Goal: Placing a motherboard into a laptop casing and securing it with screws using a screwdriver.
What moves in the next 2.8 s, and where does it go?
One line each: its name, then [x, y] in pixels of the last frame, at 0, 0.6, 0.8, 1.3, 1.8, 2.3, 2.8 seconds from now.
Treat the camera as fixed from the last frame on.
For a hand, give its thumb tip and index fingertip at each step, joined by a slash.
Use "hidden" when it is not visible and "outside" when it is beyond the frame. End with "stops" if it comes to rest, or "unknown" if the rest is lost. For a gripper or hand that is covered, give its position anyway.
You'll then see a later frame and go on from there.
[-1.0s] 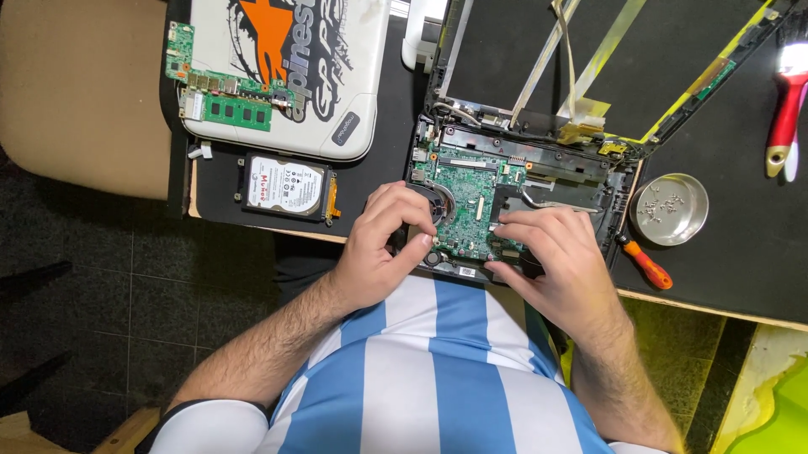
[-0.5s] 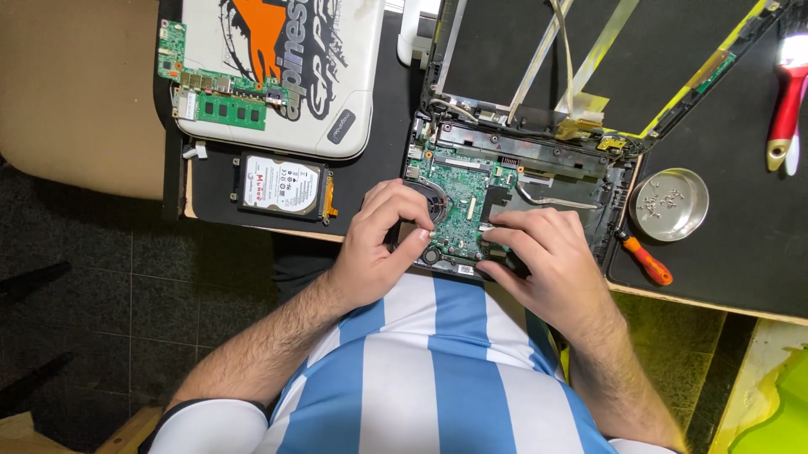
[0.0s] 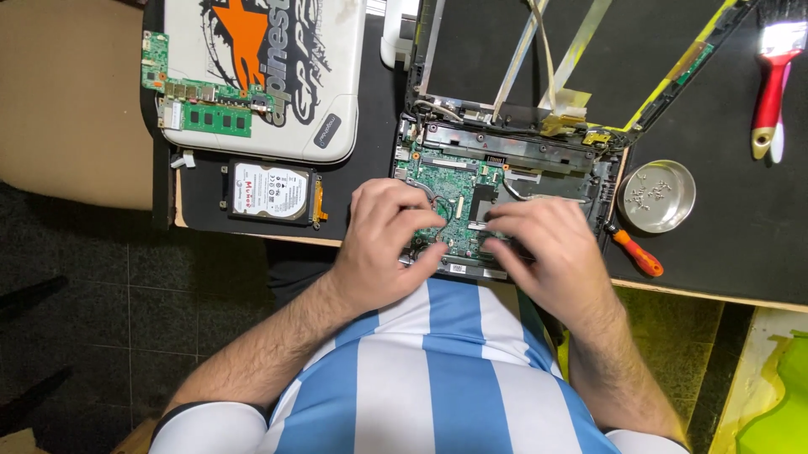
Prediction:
left hand: [445, 242]/[442, 223] [479, 256]/[477, 222] [481, 255]/[476, 221] [482, 256]/[475, 222] [480, 254]/[478, 219] [480, 253]/[483, 212] [444, 203]/[432, 163]
right hand: [486, 238]/[485, 225] [515, 191]/[509, 177] [520, 194]/[512, 179] [533, 202]/[523, 181] [524, 205]/[520, 190] [533, 250]/[527, 250] [471, 275]/[483, 238]

